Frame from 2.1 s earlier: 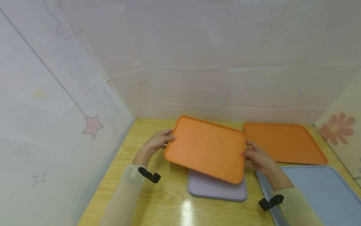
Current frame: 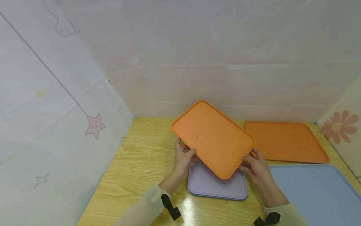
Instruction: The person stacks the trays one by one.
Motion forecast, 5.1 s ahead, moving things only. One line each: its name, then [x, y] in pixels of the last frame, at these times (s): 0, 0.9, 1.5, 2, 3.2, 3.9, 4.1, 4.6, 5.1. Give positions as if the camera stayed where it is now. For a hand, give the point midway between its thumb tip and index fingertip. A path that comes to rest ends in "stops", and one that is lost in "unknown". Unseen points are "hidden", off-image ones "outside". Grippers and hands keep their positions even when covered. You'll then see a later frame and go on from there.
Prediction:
orange tray: [214, 138] [216, 147] [219, 157] [220, 158] [218, 159] [216, 160] stops
left hand: [183, 143] [183, 140] [187, 143] [190, 142] [189, 144] [188, 145] stops
right hand: [240, 152] [243, 150] [240, 146] [240, 148] [236, 151] [235, 153] [235, 153] [236, 153] [252, 153]

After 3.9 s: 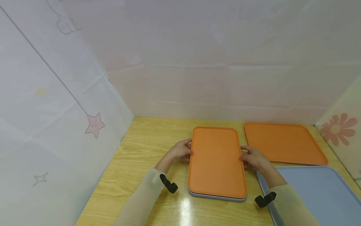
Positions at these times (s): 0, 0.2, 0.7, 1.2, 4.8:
orange tray: [217, 161] [217, 161] [217, 164] [215, 168] [215, 168]
right hand: [235, 154] [235, 154] [236, 153] [252, 154] unknown

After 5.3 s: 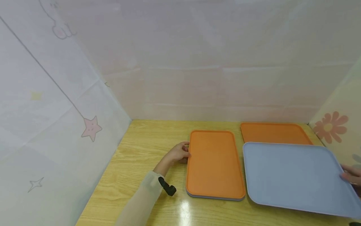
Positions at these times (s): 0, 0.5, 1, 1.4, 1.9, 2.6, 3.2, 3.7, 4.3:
light blue tray: hidden hidden [262, 161] [252, 159] [243, 156] [235, 153] [232, 152] [226, 142] [224, 137]
left hand: [186, 149] [186, 144] [195, 146] [197, 147] [197, 148] [192, 147] [189, 147] [185, 143] [185, 143]

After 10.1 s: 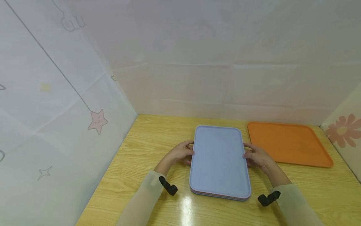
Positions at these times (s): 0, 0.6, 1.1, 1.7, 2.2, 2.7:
right hand: [239, 151] [239, 151] [257, 150] [287, 155] [302, 155] [315, 154]

